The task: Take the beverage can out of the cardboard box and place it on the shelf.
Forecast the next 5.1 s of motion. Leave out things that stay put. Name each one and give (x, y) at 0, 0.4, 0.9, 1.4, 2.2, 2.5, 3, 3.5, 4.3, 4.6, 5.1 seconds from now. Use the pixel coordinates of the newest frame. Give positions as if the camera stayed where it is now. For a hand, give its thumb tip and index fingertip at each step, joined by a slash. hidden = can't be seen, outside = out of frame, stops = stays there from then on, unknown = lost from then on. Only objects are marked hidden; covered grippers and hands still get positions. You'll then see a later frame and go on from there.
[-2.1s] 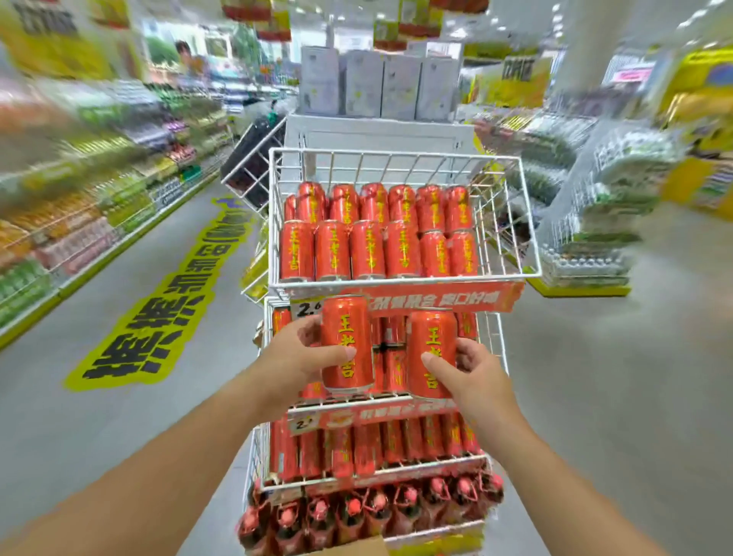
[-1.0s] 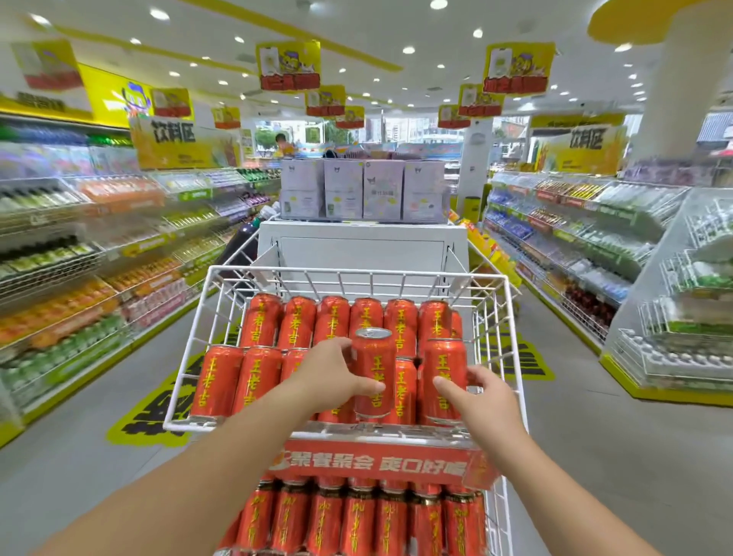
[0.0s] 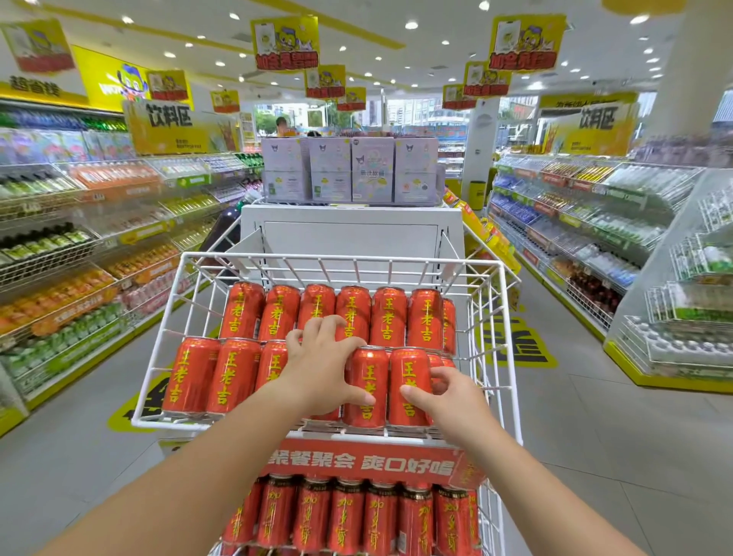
left hand: (379, 396)/(367, 337) (373, 392)/(367, 339) (371, 392)/(368, 332) (349, 409)/(341, 327) outside/(104, 504) outside outside outside outside outside outside
right hand: (402, 386)/(419, 379) (398, 386)/(410, 378) (397, 383)/(413, 380) (399, 402)/(432, 355) outside/(285, 526) outside outside outside outside outside outside

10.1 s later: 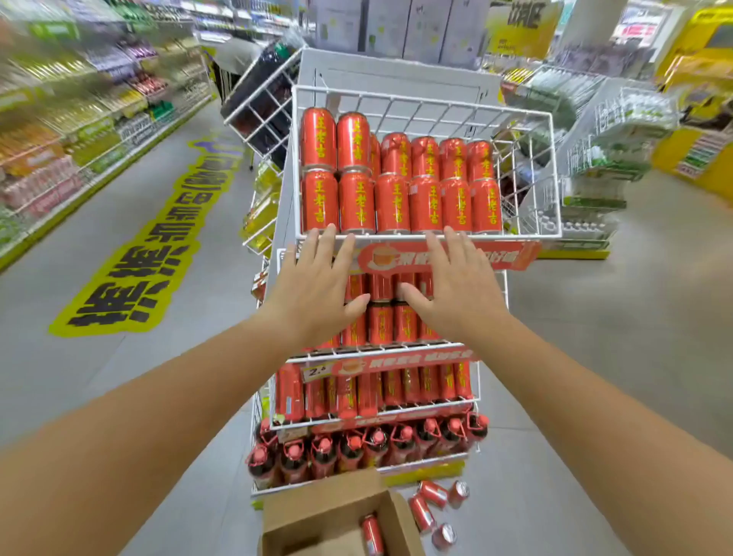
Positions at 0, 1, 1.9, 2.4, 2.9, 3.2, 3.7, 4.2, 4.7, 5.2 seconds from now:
red beverage can: (372, 534) (372, 534) (371, 538) (356, 545) (336, 547) (336, 532) (349, 434) (387, 277) (406, 150) (401, 138)
red beverage can: hidden outside outside outside outside (382, 535) (418, 446) (478, 304) (487, 177) (439, 141)
left hand: (367, 293)/(347, 233) (362, 546)/(349, 518) (382, 530)/(368, 540) (365, 542)/(357, 543) (345, 543)/(337, 536) (347, 528)/(337, 519) (365, 433)/(355, 413) (410, 275)/(398, 256) (434, 136)/(407, 132) (418, 131)/(403, 109)
right hand: (404, 282)/(432, 232) outside/(396, 555) outside outside outside (376, 541)/(378, 527) (410, 459)/(418, 439) (461, 311)/(475, 296) (481, 170)/(497, 151) (432, 139)/(436, 135)

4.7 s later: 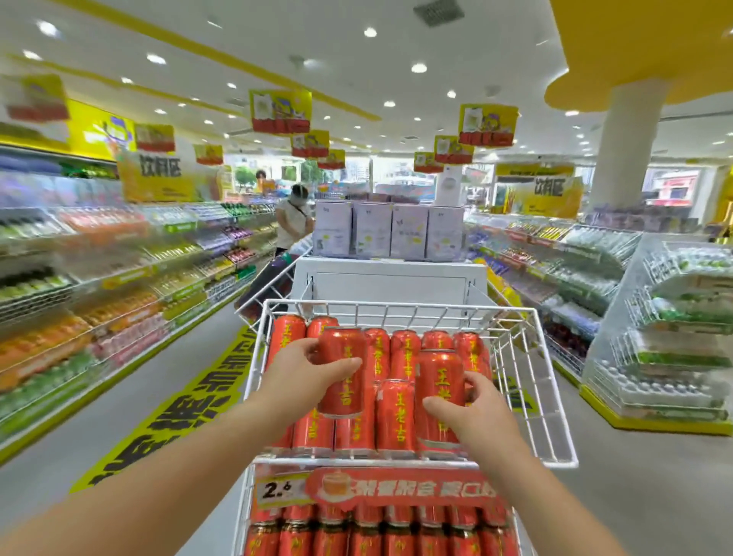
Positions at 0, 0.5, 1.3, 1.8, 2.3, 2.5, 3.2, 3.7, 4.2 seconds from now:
red beverage can: (341, 371) (362, 342) stops
red beverage can: (440, 398) (406, 341) (392, 347) stops
left hand: (363, 361)/(343, 352) (377, 336)/(362, 315) (364, 332)/(341, 320) (374, 344)/(346, 315) (380, 386)/(353, 350) (372, 406)/(345, 366) (391, 541)/(350, 460) outside outside
right hand: (424, 395)/(452, 365) (395, 342)/(403, 334) (384, 344)/(404, 328) (385, 347)/(405, 338) (391, 360)/(410, 323) (393, 360)/(411, 324) (441, 499)/(451, 422) outside outside

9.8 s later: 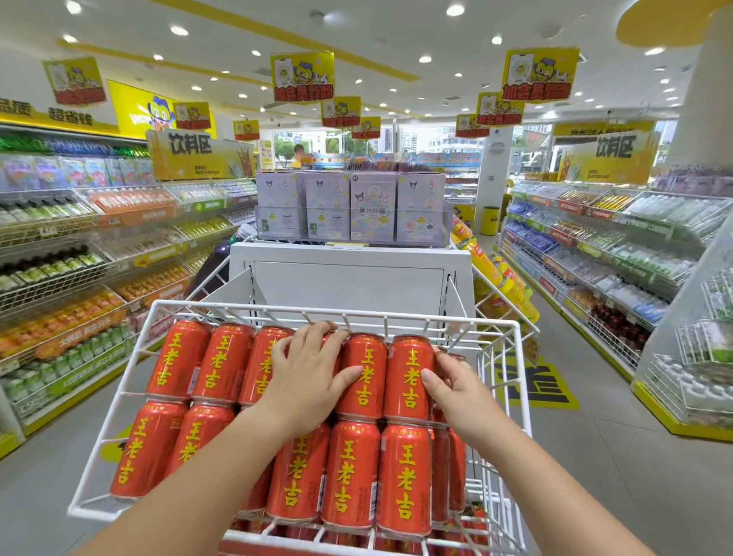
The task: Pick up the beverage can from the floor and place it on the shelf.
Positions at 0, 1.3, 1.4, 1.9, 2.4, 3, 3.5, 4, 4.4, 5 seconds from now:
left hand: (357, 364)/(347, 332) (342, 492)/(331, 386) (343, 547)/(331, 427) outside outside outside outside outside outside outside
right hand: (419, 369)/(423, 347) (396, 469)/(428, 396) (390, 519)/(427, 433) outside outside outside outside outside outside outside

